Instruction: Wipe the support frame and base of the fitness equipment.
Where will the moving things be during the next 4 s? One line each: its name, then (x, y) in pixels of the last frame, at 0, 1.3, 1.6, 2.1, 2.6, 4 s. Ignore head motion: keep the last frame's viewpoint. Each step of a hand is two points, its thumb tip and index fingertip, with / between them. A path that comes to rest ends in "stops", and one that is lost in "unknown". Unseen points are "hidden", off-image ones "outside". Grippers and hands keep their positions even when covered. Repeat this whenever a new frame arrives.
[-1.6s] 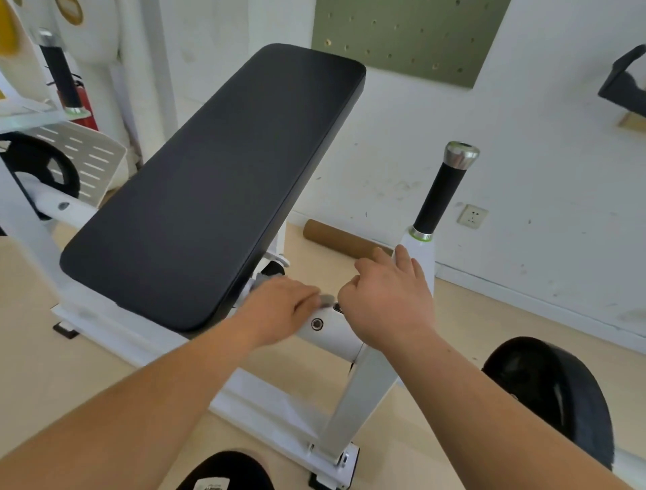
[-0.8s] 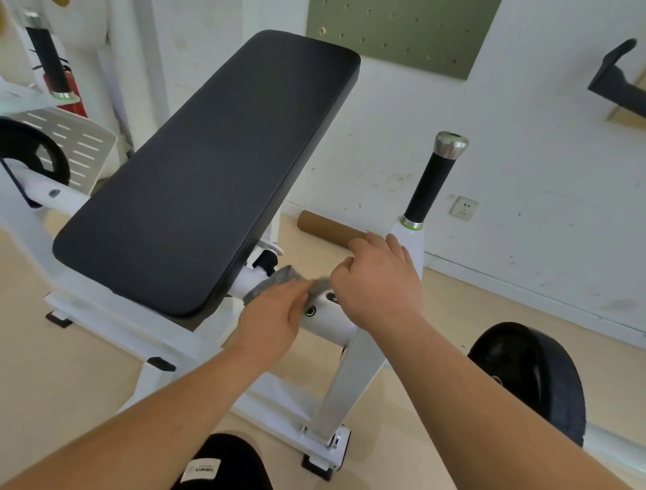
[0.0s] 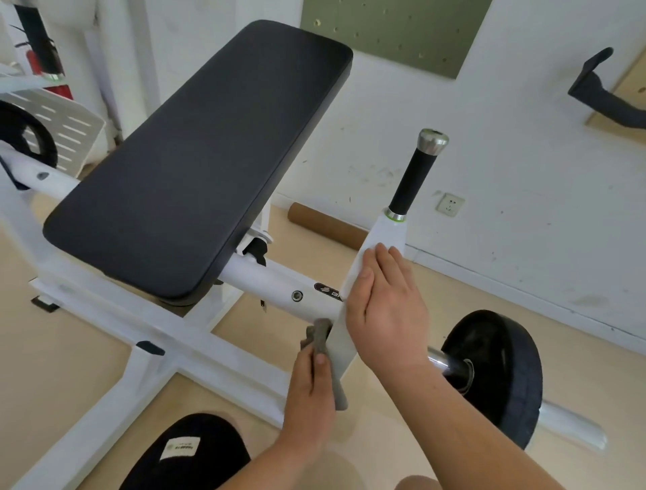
gray cleaning cloth: (323, 356) (302, 381) (319, 347) (318, 359) (326, 328) (332, 383)
left hand: (318, 347)/(333, 335) (299, 380)/(310, 387) (310, 352)/(322, 345) (310, 354)/(320, 329) (335, 347)/(317, 304) (335, 362)/(339, 362)
right hand: (373, 272)/(373, 258) (359, 301)/(367, 281) (358, 302)/(366, 282) (359, 304)/(362, 282) (383, 286)/(362, 270) (389, 292)/(365, 272)

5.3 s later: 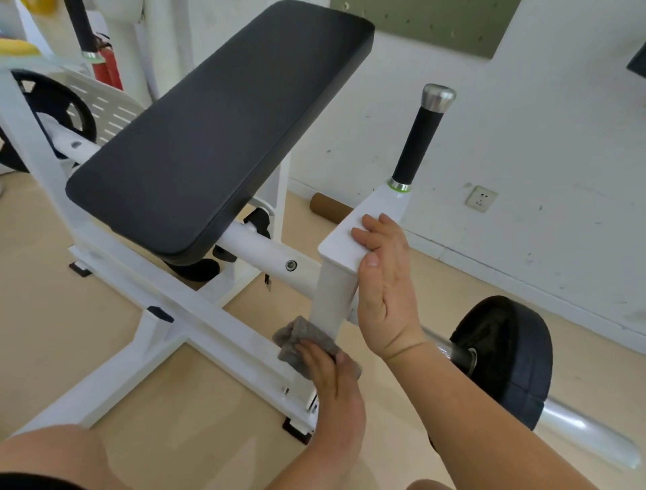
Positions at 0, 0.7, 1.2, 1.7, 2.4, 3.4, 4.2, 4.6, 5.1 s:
gray cleaning cloth: (313, 348) (321, 286) (315, 343) (368, 351) (359, 305) (323, 360) (314, 366) (320, 372) (311, 384)
left hand: (332, 350)/(296, 338) (358, 313)/(320, 271) (317, 342)/(330, 325) (352, 311)/(387, 299) (364, 256)/(368, 215) (366, 256)/(365, 222) (370, 249)/(362, 229) stops
right hand: (374, 251)/(355, 236) (372, 252)/(350, 231) (373, 252)/(356, 227) (383, 311)/(379, 302) (377, 295)/(386, 258) (337, 353)/(349, 330) (326, 364)/(345, 340) (336, 366)/(345, 346) (331, 370)/(335, 353)

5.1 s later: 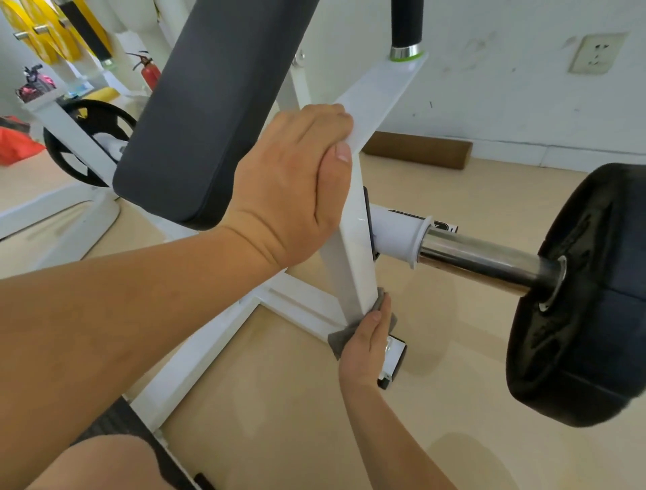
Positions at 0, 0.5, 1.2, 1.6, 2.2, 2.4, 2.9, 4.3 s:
gray cleaning cloth: (359, 328) (366, 321) (359, 334) (351, 330) (380, 358) (394, 358) (386, 370) (377, 385)
left hand: (335, 139)/(339, 119) (332, 135)/(338, 120) (374, 168)/(344, 121) (372, 161)/(344, 123) (315, 296)/(297, 241) (344, 319)/(353, 298) (337, 357)/(348, 312) (347, 358)/(348, 316)
right hand: (377, 312)/(385, 294) (379, 302)/(377, 290) (380, 312)/(385, 293) (361, 315)/(384, 297) (375, 356)/(393, 335) (389, 346)/(405, 324) (383, 357)/(396, 338) (374, 372)/(392, 350)

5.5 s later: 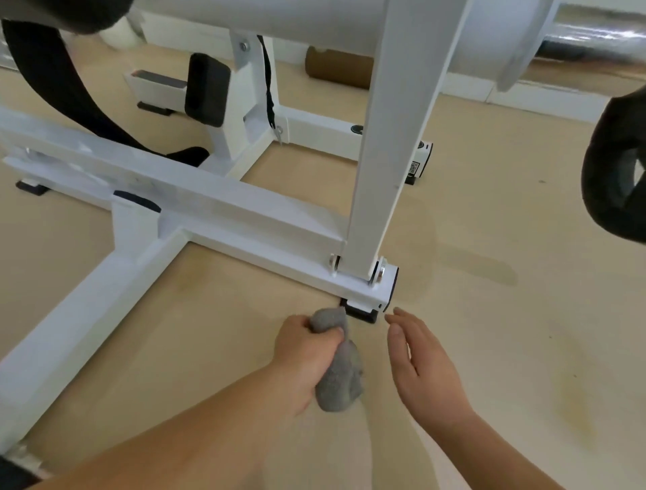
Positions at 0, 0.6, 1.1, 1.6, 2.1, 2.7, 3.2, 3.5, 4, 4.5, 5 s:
gray cleaning cloth: (337, 361) (352, 292) (349, 291) (368, 299) (361, 299) (352, 295) (350, 295) (360, 298) (326, 294) (333, 279) (332, 283)
left hand: (339, 331)/(333, 327) (348, 307)/(346, 276) (347, 313)/(343, 284) (357, 300)/(354, 271) (357, 297)/(340, 280) (336, 287)/(326, 281) (382, 311)/(362, 285) (359, 306)/(353, 285) (319, 301)/(308, 278) (332, 283)/(303, 270) (330, 274)/(301, 277)
right hand: (394, 327)/(380, 318) (389, 332)/(395, 317) (390, 331)/(401, 314) (390, 327)/(399, 315) (395, 324)/(399, 314) (395, 323)/(396, 316) (395, 323)/(398, 315) (391, 334)/(395, 318) (382, 341)/(401, 317) stops

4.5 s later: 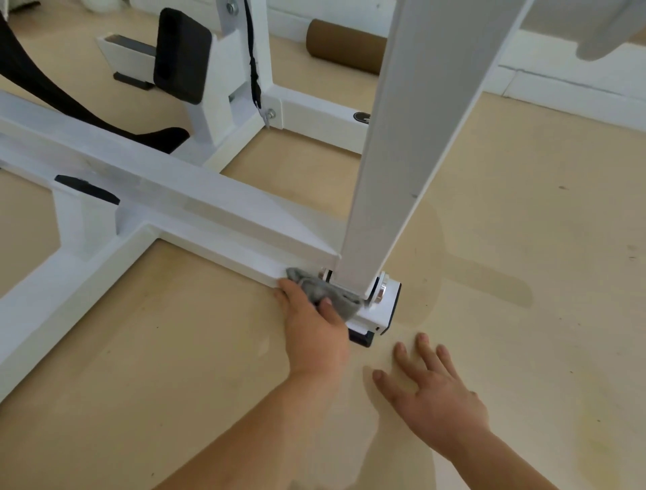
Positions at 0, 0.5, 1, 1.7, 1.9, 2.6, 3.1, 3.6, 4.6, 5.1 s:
gray cleaning cloth: (323, 294) (322, 297) (322, 297) (288, 302) (267, 273) (186, 235) (176, 232) (194, 238) (202, 247) (187, 241)
left hand: (322, 300)/(288, 281) (320, 288)/(286, 288) (313, 293)/(285, 287) (275, 298)/(274, 297) (255, 270)/(261, 255) (220, 242)/(217, 213) (200, 239)/(204, 212) (225, 254)/(230, 225) (209, 233)/(178, 236) (200, 233)/(166, 232)
right hand: (378, 371)/(397, 337) (382, 372)/(399, 336) (383, 372)/(399, 336) (339, 361)/(346, 339) (316, 292)/(302, 259) (251, 249)/(279, 211) (207, 230)/(225, 177) (224, 231)/(232, 189) (220, 226)/(233, 190) (232, 228)/(233, 190)

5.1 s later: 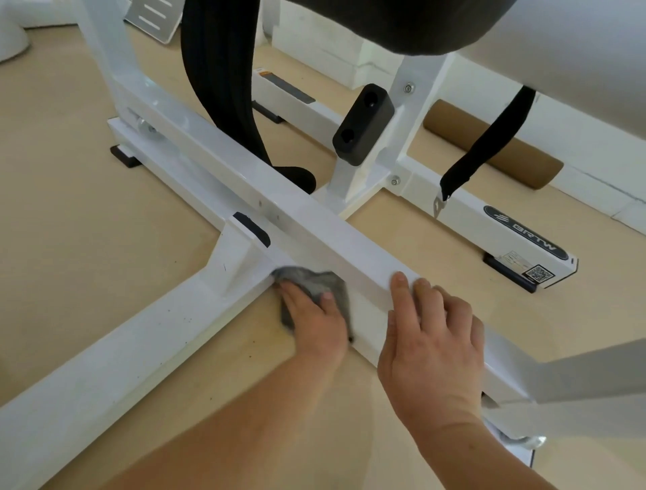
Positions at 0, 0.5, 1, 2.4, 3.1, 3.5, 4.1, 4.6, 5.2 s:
gray cleaning cloth: (313, 299) (359, 334) (335, 330) (489, 361) (444, 324) (409, 312) (287, 221) (260, 210) (265, 212)
left hand: (331, 297)/(293, 282) (373, 343)/(347, 328) (322, 322)/(333, 324) (487, 386)/(501, 354) (451, 336)/(458, 288) (335, 315)/(354, 286) (175, 310)/(176, 273) (178, 302)/(180, 264) (195, 330)/(172, 265)
right hand: (402, 322)/(409, 281) (406, 342)/(403, 279) (466, 384)/(457, 310) outside/(474, 468) (506, 423)/(520, 358) (395, 329)/(410, 269) (273, 242)/(285, 194) (264, 225)/(267, 185) (270, 221)/(267, 183)

